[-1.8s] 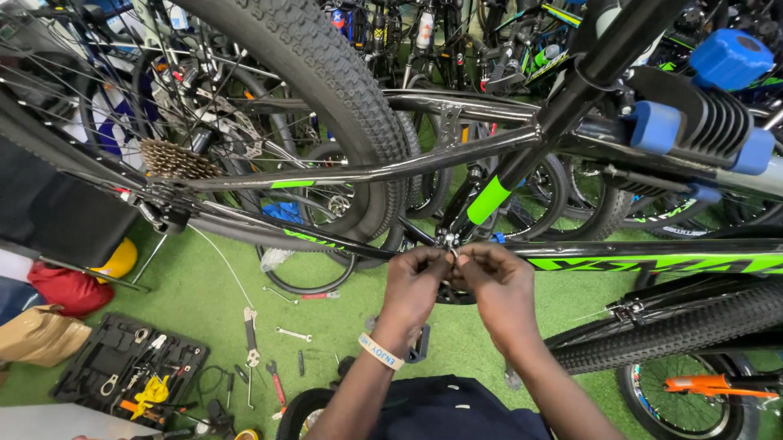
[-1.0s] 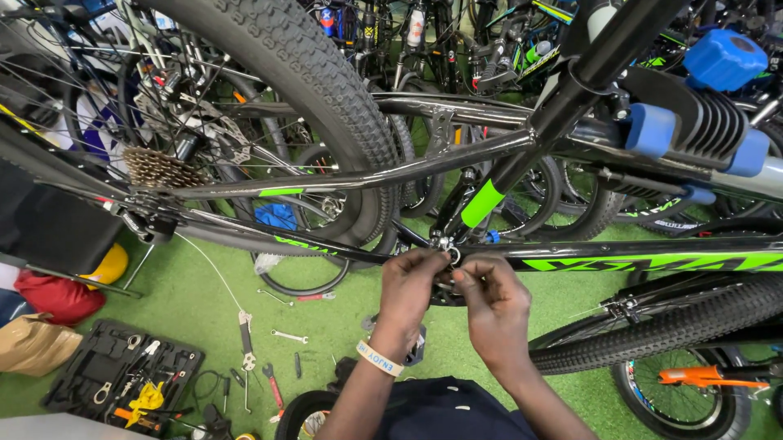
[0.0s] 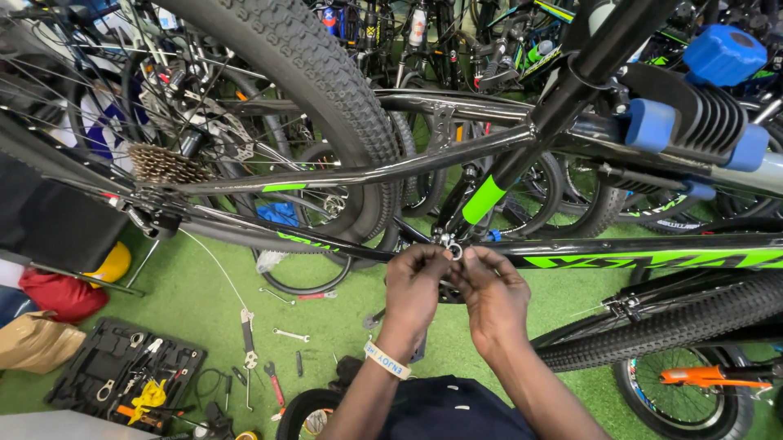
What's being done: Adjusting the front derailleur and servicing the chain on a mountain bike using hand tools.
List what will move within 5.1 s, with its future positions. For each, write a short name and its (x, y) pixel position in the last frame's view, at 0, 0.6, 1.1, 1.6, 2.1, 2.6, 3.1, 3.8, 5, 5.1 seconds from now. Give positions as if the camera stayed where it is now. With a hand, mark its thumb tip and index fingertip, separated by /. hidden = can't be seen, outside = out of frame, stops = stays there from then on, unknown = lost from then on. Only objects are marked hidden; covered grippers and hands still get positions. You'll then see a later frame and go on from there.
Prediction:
right hand: (468, 252)/(471, 250) (465, 251)/(468, 240) (447, 263)/(447, 254) (453, 275)/(454, 260) (458, 267)/(454, 261) (471, 257)/(486, 254) (464, 257)/(465, 245) (460, 271)/(460, 260) (459, 252)/(455, 244) (460, 253)/(455, 244)

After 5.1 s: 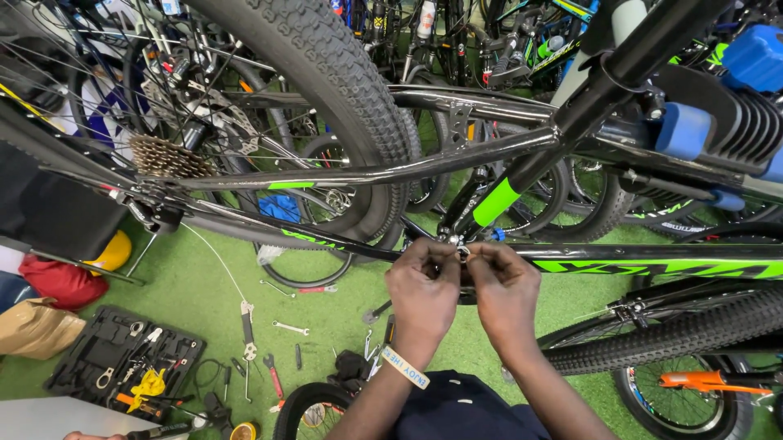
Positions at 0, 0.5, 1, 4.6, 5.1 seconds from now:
left hand: (450, 256)/(457, 252) (451, 257)/(457, 253) (446, 262)/(448, 260) (202, 234)/(210, 230) (224, 307)/(235, 293)
right hand: (468, 257)/(463, 248) (469, 263)/(461, 258) (476, 273)/(475, 260) unknown

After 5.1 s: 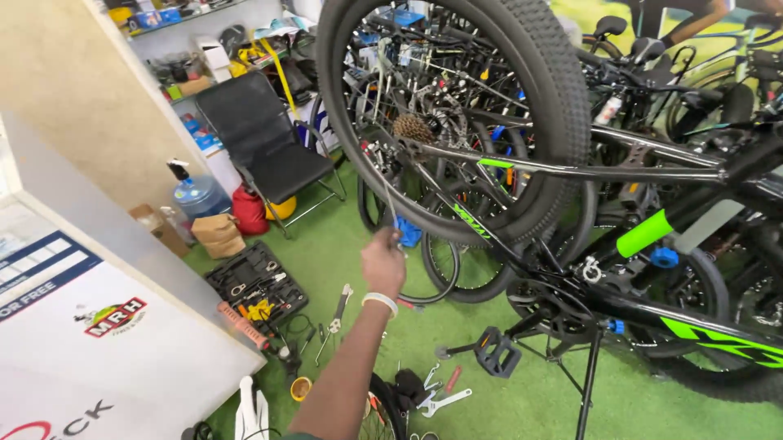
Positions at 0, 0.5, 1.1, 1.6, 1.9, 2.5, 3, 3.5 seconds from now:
small silver combination wrench: hidden (557, 360) (532, 334) (585, 389) (593, 417) outside outside hidden
black and teal bicycle with bubble-wrapped saddle: (382, 412) (382, 412) (382, 412) (382, 412) (382, 412) (382, 412) outside outside
left hand: (395, 239)/(403, 235) (418, 331)/(427, 331) (386, 399)/(376, 386) (332, 357)/(331, 354) (336, 336)/(340, 331) (354, 431)/(346, 418) outside outside

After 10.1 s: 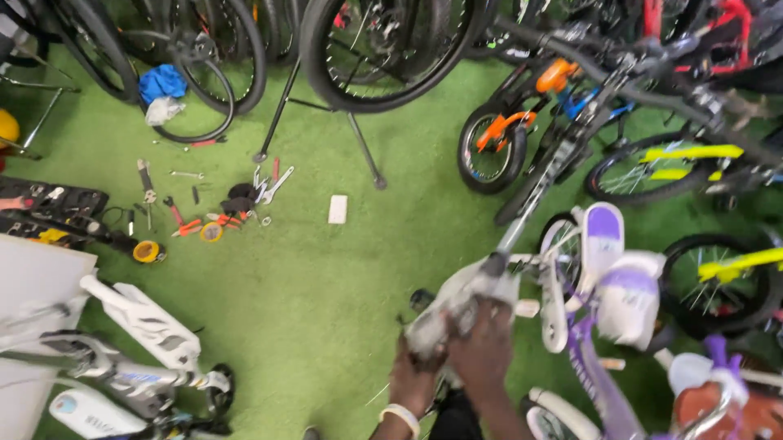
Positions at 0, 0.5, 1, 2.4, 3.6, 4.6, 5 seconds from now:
small silver combination wrench: hidden hidden hidden (374, 125) hidden (418, 160) (332, 23)
black and teal bicycle with bubble-wrapped saddle: (511, 238) (473, 277) (473, 263) (513, 209) (565, 254) (558, 48) (558, 48)
right hand: (447, 314)/(475, 299) (432, 321)/(457, 312) (401, 353)/(446, 350) (489, 333)/(496, 335) (593, 370)/(561, 403) (414, 193)/(417, 192) unknown

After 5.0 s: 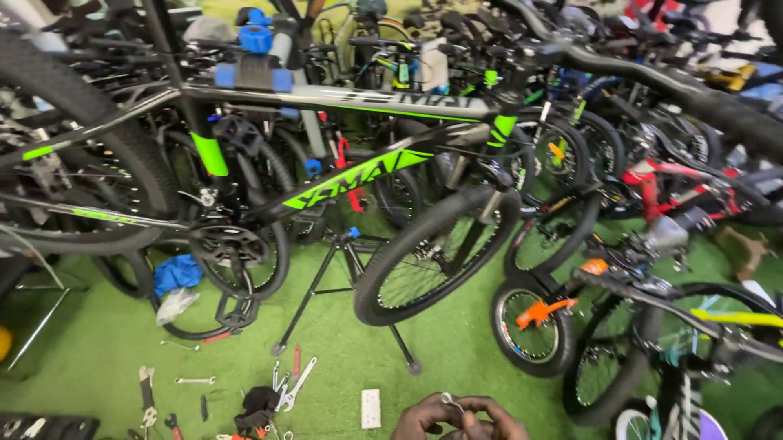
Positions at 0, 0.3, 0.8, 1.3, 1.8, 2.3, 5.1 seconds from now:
small silver combination wrench: (456, 408) (462, 358) (554, 284) (467, 266) (392, 279) (408, 252) (104, 245)
left hand: (473, 428)/(471, 428) (456, 390)/(456, 378) (424, 356)/(418, 340) (370, 399)/(361, 384) (289, 401)/(285, 387) (224, 246)/(185, 215) outside

